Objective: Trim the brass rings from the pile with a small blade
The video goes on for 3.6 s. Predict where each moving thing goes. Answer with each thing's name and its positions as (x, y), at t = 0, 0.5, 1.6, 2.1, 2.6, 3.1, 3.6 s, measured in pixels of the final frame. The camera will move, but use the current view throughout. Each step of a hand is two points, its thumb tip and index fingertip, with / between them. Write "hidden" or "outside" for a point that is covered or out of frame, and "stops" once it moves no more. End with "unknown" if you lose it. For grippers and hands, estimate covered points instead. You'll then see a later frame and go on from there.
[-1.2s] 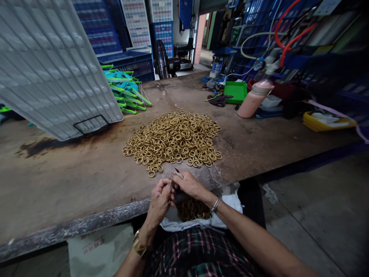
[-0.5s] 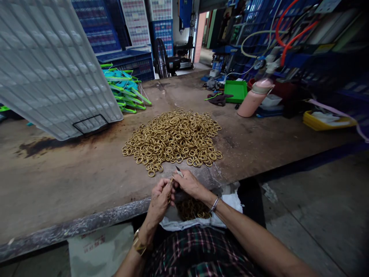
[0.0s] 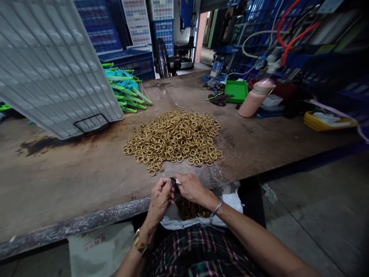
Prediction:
small trimming blade: (177, 182) (177, 182) (167, 166) (180, 168) (182, 172) (180, 171) (180, 180)
small bunch of brass rings: hidden hidden (154, 194) (161, 190) (162, 186) (163, 185) hidden
left hand: (172, 180)/(172, 186) (172, 180)/(172, 186) (156, 179)/(157, 180) (164, 177)/(162, 177) (172, 179)/(172, 180) (173, 179)/(173, 182) (173, 179)/(172, 184)
right hand: (180, 184)/(175, 183) (181, 184)/(175, 183) (169, 170)/(166, 170) (177, 179)/(177, 177) (178, 183)/(177, 182) (174, 175)/(177, 180) (180, 181)/(176, 183)

